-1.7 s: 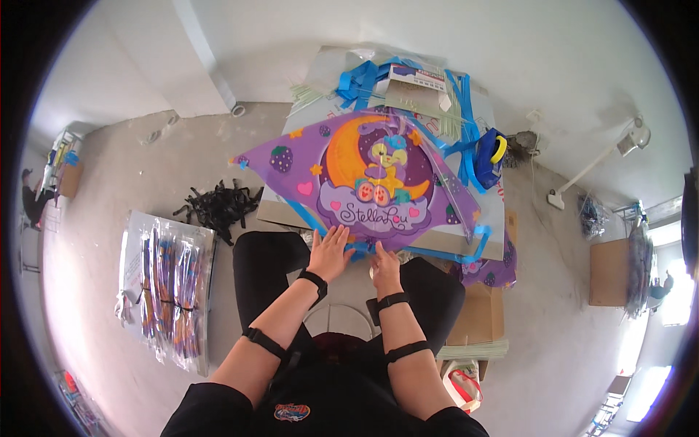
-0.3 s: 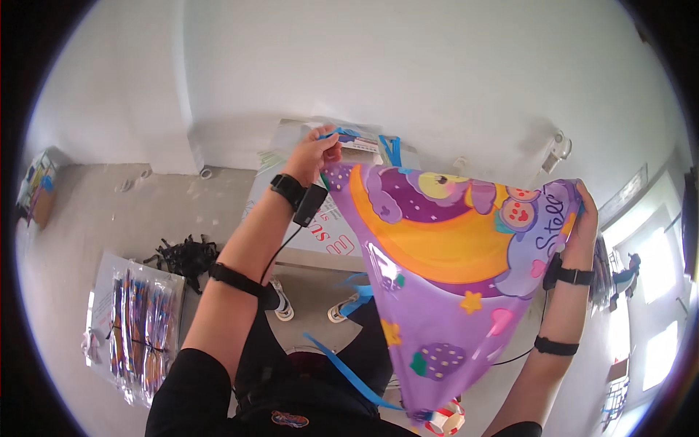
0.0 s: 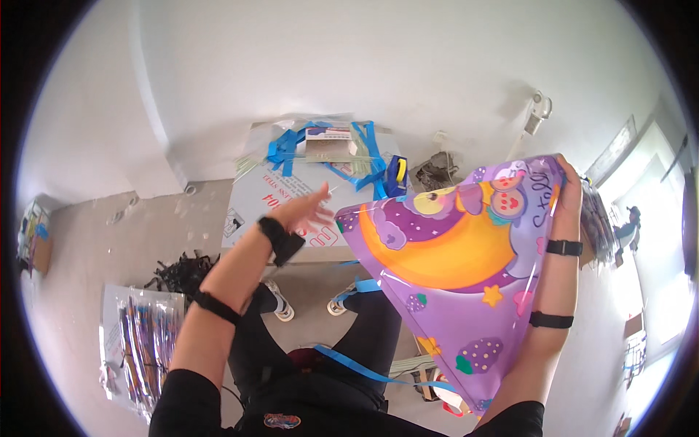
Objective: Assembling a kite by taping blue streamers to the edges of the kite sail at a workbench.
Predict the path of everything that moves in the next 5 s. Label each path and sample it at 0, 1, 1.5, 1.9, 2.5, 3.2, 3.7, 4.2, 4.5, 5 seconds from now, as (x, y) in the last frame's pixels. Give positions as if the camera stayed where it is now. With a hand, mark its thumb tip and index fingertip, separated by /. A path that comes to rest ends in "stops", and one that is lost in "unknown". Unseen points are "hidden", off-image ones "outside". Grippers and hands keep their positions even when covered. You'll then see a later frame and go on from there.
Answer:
purple cartoon kite sail: (464, 262) (380, 187) (308, 176) (442, 182) (489, 154) (356, 120) (313, 191) (311, 184) (308, 196) (292, 214)
long blue tail streamer: hidden (521, 190) (385, 264) (404, 259) (474, 248) (459, 148) (395, 195) (383, 218) (394, 235) (428, 240)
short thin pale rod: hidden hidden hidden (297, 200) (311, 166) (296, 158) hidden hidden hidden hidden
left hand: (327, 232)/(324, 217) (359, 165)/(360, 174) (277, 245)/(277, 226) (183, 239)/(183, 221) (269, 119)/(265, 110) (295, 190)/(292, 191) (302, 200)/(297, 199) (316, 161)/(323, 154) (323, 226)/(335, 215) (275, 250)/(280, 243)
right hand: (459, 168)/(458, 168) (573, 186)/(568, 185) (474, 135)/(470, 135) (410, 162)/(407, 160) (334, 165)/(337, 151) (566, 230)/(572, 230) (561, 189)/(565, 186) (420, 137)/(415, 127) (341, 212)/(340, 203) (350, 249)/(347, 253)

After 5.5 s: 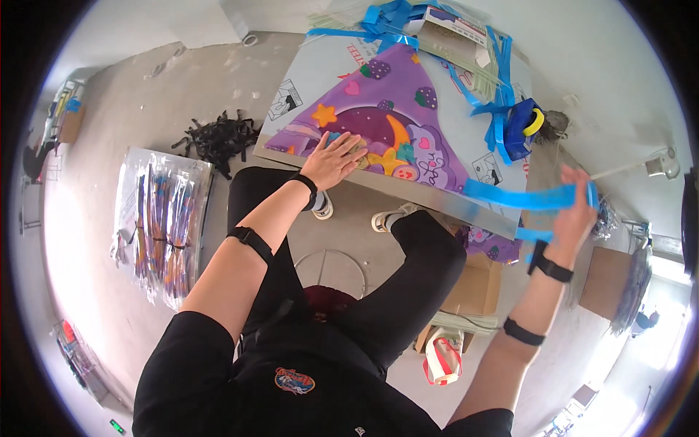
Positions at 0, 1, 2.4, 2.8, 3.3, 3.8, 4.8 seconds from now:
purple cartoon kite sail: (377, 122) (380, 108) (381, 110) (384, 108) (388, 112) (380, 114) (381, 113)
long blue tail streamer: (530, 199) (392, 140) (428, 165) (424, 166) (428, 169) (427, 172) (396, 167)
left hand: (269, 213)/(280, 201) (381, 150)/(394, 138) (382, 151)/(385, 130) (379, 139)/(394, 125) (371, 138)/(388, 124) (344, 161)/(358, 143) (316, 154)/(331, 136)
right hand: (464, 164)/(463, 157) (590, 210)/(590, 199) (412, 130)/(404, 121) (514, 169)/(509, 159) (546, 192)/(540, 170) (520, 190)/(520, 178) (510, 170)/(532, 159)

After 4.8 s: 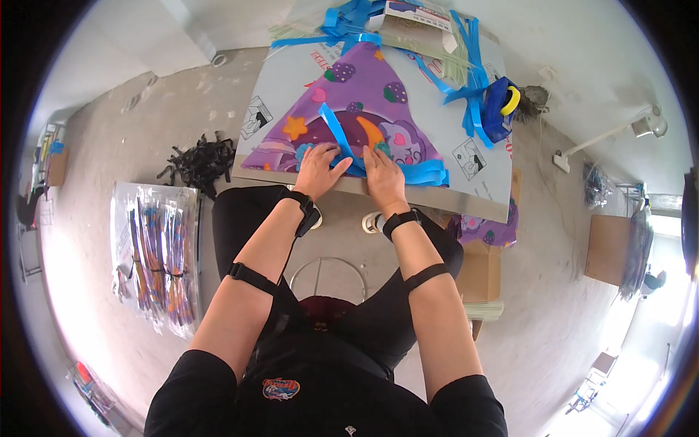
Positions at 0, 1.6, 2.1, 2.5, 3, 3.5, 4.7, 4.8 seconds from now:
left hand: (291, 171)/(303, 151) (341, 159)/(341, 151) (340, 172)/(355, 159) (348, 177)/(355, 159) (335, 168)/(340, 162) (341, 173)/(342, 163) (341, 165)/(337, 161) (342, 165)/(338, 162)
right hand: (491, 157)/(513, 142) (366, 173)/(362, 158) (392, 173)/(392, 155) (414, 189)/(414, 165) (420, 178)/(419, 172) (400, 183)/(401, 172) (414, 189)/(415, 182) (415, 189)/(417, 183)

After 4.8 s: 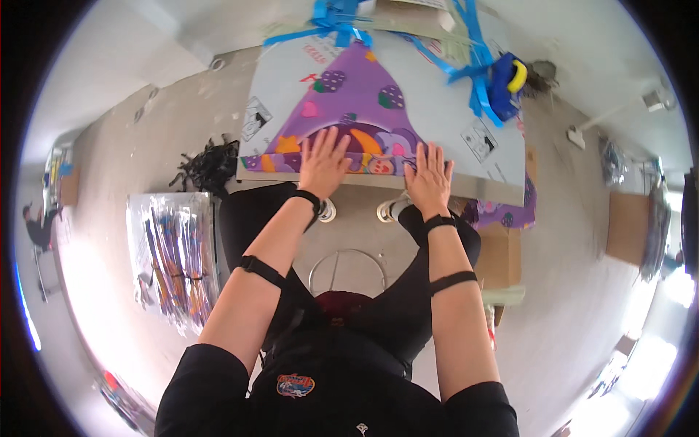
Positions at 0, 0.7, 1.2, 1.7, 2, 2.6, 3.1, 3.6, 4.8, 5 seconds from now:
purple cartoon kite sail: (347, 120) (382, 117) (377, 114) (339, 108) (329, 112) (387, 116) (371, 128) (323, 146) (333, 132) (334, 132)
long thin pale rod: hidden hidden hidden hidden hidden hidden (473, 293) (409, 191) (321, 169) (317, 167)
left hand: (339, 159)/(336, 156) (471, 239)/(483, 227) (440, 214)/(450, 199) (318, 167)/(314, 149) (331, 165)/(326, 149) (379, 144)/(377, 121) (243, 180)/(224, 142) (151, 251)/(131, 238) (376, 190)/(378, 175) (370, 196)/(374, 177)
right hand: (419, 175)/(420, 168) (484, 266)/(502, 260) (487, 262)/(502, 255) (380, 171)/(387, 156) (363, 163)/(368, 148) (471, 255)/(470, 257) (470, 223)/(470, 225) (410, 200)/(409, 198) (476, 197)/(469, 191) (468, 189)/(464, 186)

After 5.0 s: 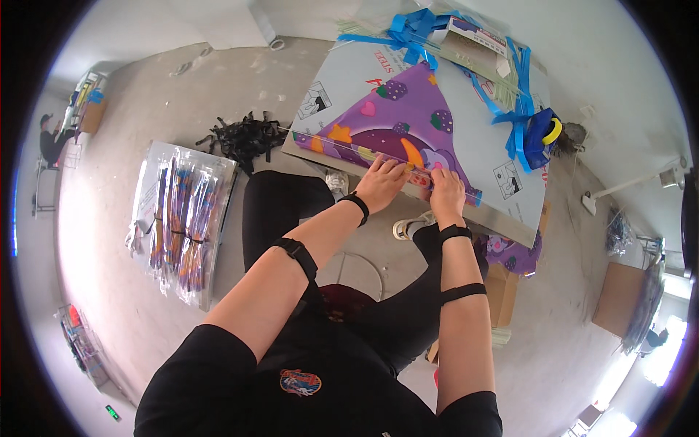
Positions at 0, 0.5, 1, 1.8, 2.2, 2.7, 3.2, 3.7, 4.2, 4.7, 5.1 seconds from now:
purple cartoon kite sail: (395, 129) (395, 132) (398, 127) (399, 124) (407, 120) (405, 125) (406, 118) (408, 119) (402, 123) (396, 127) (390, 130)
long thin pale rod: (369, 155) (381, 161) (392, 162) (400, 159) (407, 160) (412, 167) (415, 160) (416, 160) (405, 160) (393, 160) (383, 160)
piece of clear tape: hidden hidden hidden hidden hidden hidden hidden (544, 151) (533, 166) (404, 161) (406, 163)
left hand: (410, 195)/(419, 179) (385, 184)/(395, 167) (430, 200)/(444, 187) (402, 181)/(414, 164) (416, 165)/(426, 143) (436, 142)/(444, 121) (410, 137)/(415, 115) (389, 175)/(394, 148) unknown
right hand: (494, 215)/(491, 212) (475, 195)/(474, 192) (470, 204)/(468, 199) (460, 196)/(460, 189) (470, 179)/(471, 171) (478, 157)/(489, 145) (450, 145)/(459, 134) (549, 148)/(550, 149) (493, 150)/(493, 151) (469, 149)/(470, 151) (517, 166)/(516, 165)

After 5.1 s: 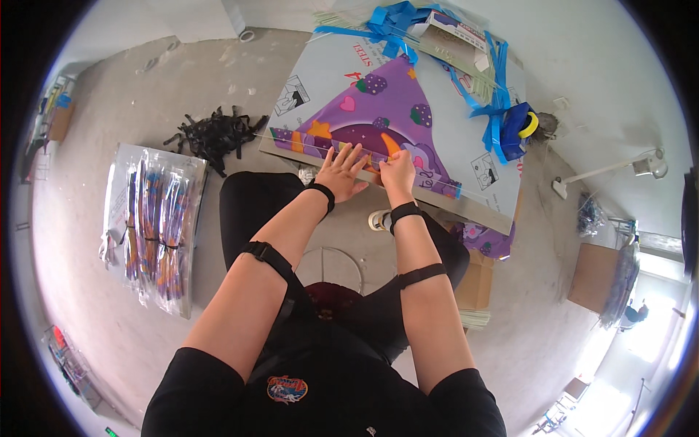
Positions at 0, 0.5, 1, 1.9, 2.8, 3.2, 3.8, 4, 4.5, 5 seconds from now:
purple cartoon kite sail: (377, 129) (376, 124) (379, 123) (391, 121) (396, 138) (389, 142) stops
left hand: (324, 203)/(323, 172) (357, 187)/(356, 155) (358, 154)/(357, 123) (394, 143)/(397, 120) (352, 133)/(343, 125) (328, 127)/(321, 125) (333, 138)/(334, 136) (350, 136)/(352, 134) (354, 135)/(361, 131) (327, 128)/(329, 123)
right hand: (498, 161)/(496, 160) (373, 160)/(379, 150) (374, 130)/(388, 124) (411, 129)/(427, 119) (391, 193)/(403, 173) (364, 190)/(374, 168) (357, 162)/(368, 141) (371, 160)/(387, 144) (388, 163)/(404, 139) (395, 165)/(415, 144)

